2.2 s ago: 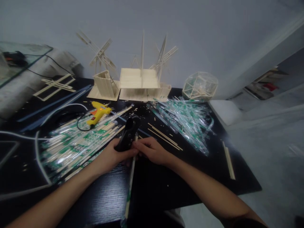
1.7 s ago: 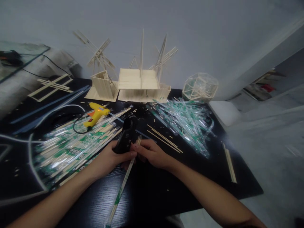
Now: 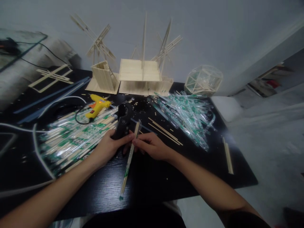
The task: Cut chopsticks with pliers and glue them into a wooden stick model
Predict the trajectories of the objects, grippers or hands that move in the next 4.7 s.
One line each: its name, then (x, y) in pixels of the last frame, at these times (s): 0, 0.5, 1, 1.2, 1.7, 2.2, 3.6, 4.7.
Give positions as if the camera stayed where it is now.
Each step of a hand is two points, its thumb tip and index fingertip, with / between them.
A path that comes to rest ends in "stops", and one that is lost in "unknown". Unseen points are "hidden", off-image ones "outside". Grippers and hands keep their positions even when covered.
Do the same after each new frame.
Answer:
black pliers: (122, 123) (124, 123) (124, 124) (124, 124) (124, 123) (122, 122) (120, 120) (117, 118)
clear and green plastic wrapper: (130, 157) (131, 151) (135, 146) (137, 142) (137, 140) (136, 137) (135, 136) (134, 133)
wooden chopstick: (131, 157) (132, 150) (135, 147) (137, 144) (136, 144) (135, 141) (131, 135) (129, 133)
wooden chopstick: (129, 157) (131, 150) (133, 147) (135, 144) (134, 144) (133, 141) (130, 135) (128, 133)
left hand: (135, 135)/(132, 141) (135, 137)/(132, 142) (136, 139)/(133, 141) (137, 139)/(134, 142) (136, 139)/(132, 142) (135, 138)/(131, 141) (132, 134)/(127, 141) (131, 132)/(127, 136)
right hand: (132, 141)/(137, 152) (137, 133)/(140, 145) (133, 138)/(140, 149) (134, 136)/(140, 149) (135, 135)/(139, 148) (132, 143)/(128, 153) (129, 148)/(135, 157) (126, 160)/(134, 164)

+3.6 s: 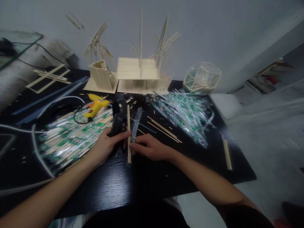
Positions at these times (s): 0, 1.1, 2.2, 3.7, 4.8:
right hand: (128, 147)/(134, 155) (126, 158)/(133, 162) (125, 162)/(132, 167) (127, 158)/(131, 159) (128, 150)/(131, 155)

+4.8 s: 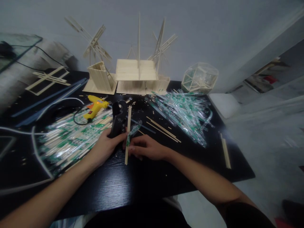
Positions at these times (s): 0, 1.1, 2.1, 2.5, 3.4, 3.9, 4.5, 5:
black pliers: (118, 120) (118, 119) (116, 119) (121, 122) (126, 127) (130, 128) stops
clear and green plastic wrapper: (133, 134) (136, 132) (140, 126) (143, 125) (145, 122) (145, 126) (148, 127) (148, 128)
wooden chopstick: (129, 135) (128, 134) (127, 134) (130, 137) (134, 141) (135, 144) stops
wooden chopstick: (127, 135) (126, 134) (125, 134) (129, 137) (132, 141) (134, 144) stops
left hand: (130, 135)/(126, 138) (131, 134)/(128, 136) (130, 133)/(133, 130) (133, 136)/(132, 139) (136, 143)/(138, 139) (138, 145)/(137, 146) stops
right hand: (128, 150)/(130, 155) (130, 141)/(132, 149) (136, 132)/(140, 126) (135, 129)/(140, 129) (138, 125)/(136, 126) (146, 116)/(144, 119) (158, 107)/(157, 108) (157, 109)/(161, 107)

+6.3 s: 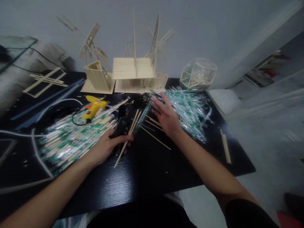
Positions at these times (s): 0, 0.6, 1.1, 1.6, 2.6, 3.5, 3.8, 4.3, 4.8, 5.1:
clear and green plastic wrapper: (143, 117) (144, 114) (145, 115) (149, 123) (146, 117) (144, 119) (143, 119) (142, 120) stops
right hand: (160, 103)/(160, 92) (153, 110)/(165, 90) (156, 109)/(170, 89) (174, 97)/(187, 83) (137, 138)/(136, 141) (136, 144)/(138, 143) (137, 145)/(139, 145) (136, 141)/(138, 140) (137, 141)/(139, 140) (137, 139)/(141, 141)

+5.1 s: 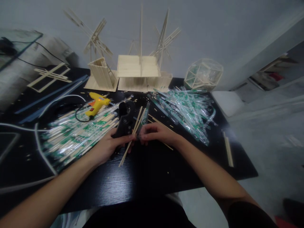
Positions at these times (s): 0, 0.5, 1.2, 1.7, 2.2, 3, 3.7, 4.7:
black pliers: (124, 120) (126, 122) (124, 121) (127, 121) (130, 125) (133, 126) (132, 128) (135, 131)
clear and green plastic wrapper: (144, 120) (142, 122) (148, 121) (149, 120) (147, 114) (153, 114) (152, 122) (154, 126)
wooden chopstick: (133, 136) (134, 138) (134, 135) (135, 138) (137, 141) (137, 142) (137, 143) (137, 146)
wooden chopstick: (132, 136) (132, 137) (133, 135) (133, 137) (135, 141) (136, 141) (136, 143) (136, 145)
left hand: (136, 136)/(134, 138) (136, 137)/(134, 141) (136, 135)/(136, 136) (137, 138)/(134, 143) (140, 141)/(136, 145) (141, 144)/(135, 148) (142, 144)/(137, 148) (141, 148)/(136, 152)
right hand: (141, 139)/(144, 140) (140, 140)/(144, 143) (137, 137)/(142, 141) (140, 132)/(143, 139) (143, 125)/(139, 127) (145, 123)/(145, 118) (156, 109)/(158, 109) (167, 102)/(167, 103)

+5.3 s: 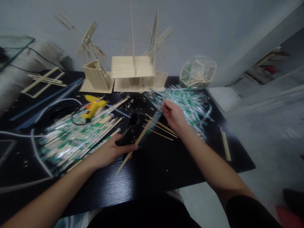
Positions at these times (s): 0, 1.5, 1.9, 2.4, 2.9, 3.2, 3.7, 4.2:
black pliers: (132, 130) (127, 126) (126, 125) (126, 124) (120, 122) (120, 122) (117, 118) (116, 121)
clear and green plastic wrapper: (152, 125) (154, 108) hidden hidden hidden hidden hidden hidden
wooden chopstick: (134, 146) (133, 142) (133, 141) (133, 140) (150, 114) (150, 110) (157, 116) (148, 124)
wooden chopstick: (133, 146) (132, 141) (132, 141) (132, 140) (127, 135) (139, 133) (166, 133) (166, 133)
left hand: (139, 147)/(132, 151) (137, 141)/(134, 144) (136, 140)/(135, 142) (137, 139)/(133, 142) (131, 130)/(130, 134) (131, 130)/(130, 133) (127, 127)/(126, 133) (121, 126)/(118, 127)
right hand: (164, 99)/(165, 102) (157, 104)/(159, 108) (163, 100)/(162, 102) (140, 127)/(139, 127) (158, 102)/(157, 104) (166, 94)/(158, 98) (151, 112)/(148, 107) (142, 123)/(137, 118)

